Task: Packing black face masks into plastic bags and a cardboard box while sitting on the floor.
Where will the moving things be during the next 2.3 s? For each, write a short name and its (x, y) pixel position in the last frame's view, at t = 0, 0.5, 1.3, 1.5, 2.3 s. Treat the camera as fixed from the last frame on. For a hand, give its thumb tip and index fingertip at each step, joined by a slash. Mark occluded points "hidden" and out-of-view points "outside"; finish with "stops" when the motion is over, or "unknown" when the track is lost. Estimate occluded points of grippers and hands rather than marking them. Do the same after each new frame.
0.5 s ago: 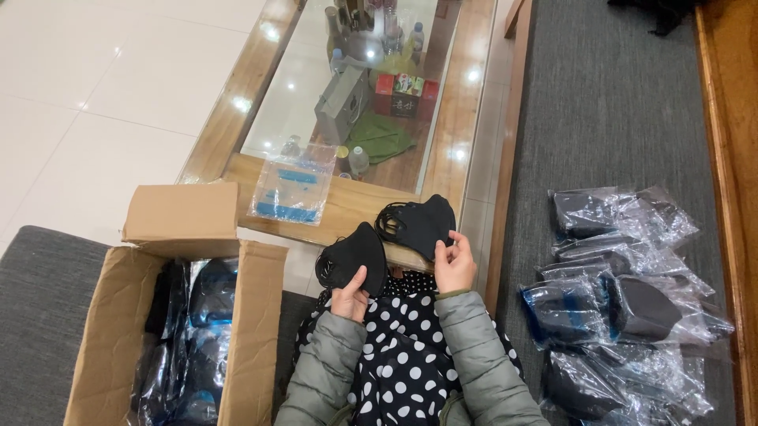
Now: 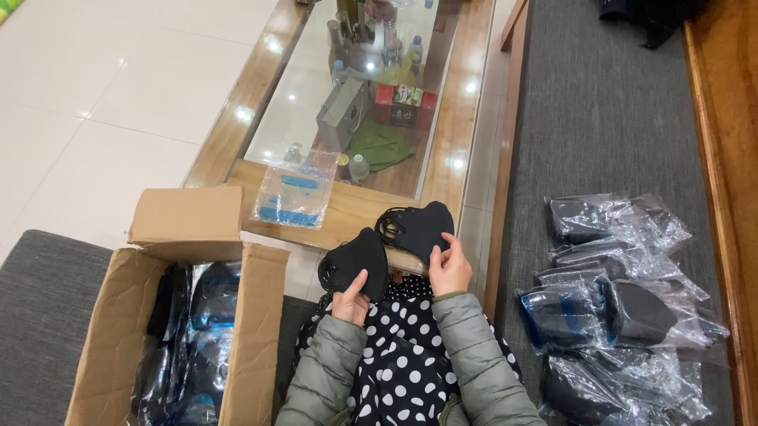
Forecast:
left hand: (366, 273)/(357, 262) (363, 273)/(356, 263) (363, 268)/(354, 257) (366, 270)/(355, 257) (388, 283)/(371, 264)
right hand: (438, 249)/(443, 237) (438, 249)/(441, 237) (436, 249)/(440, 237) (441, 250)/(443, 239) (390, 263)/(388, 259)

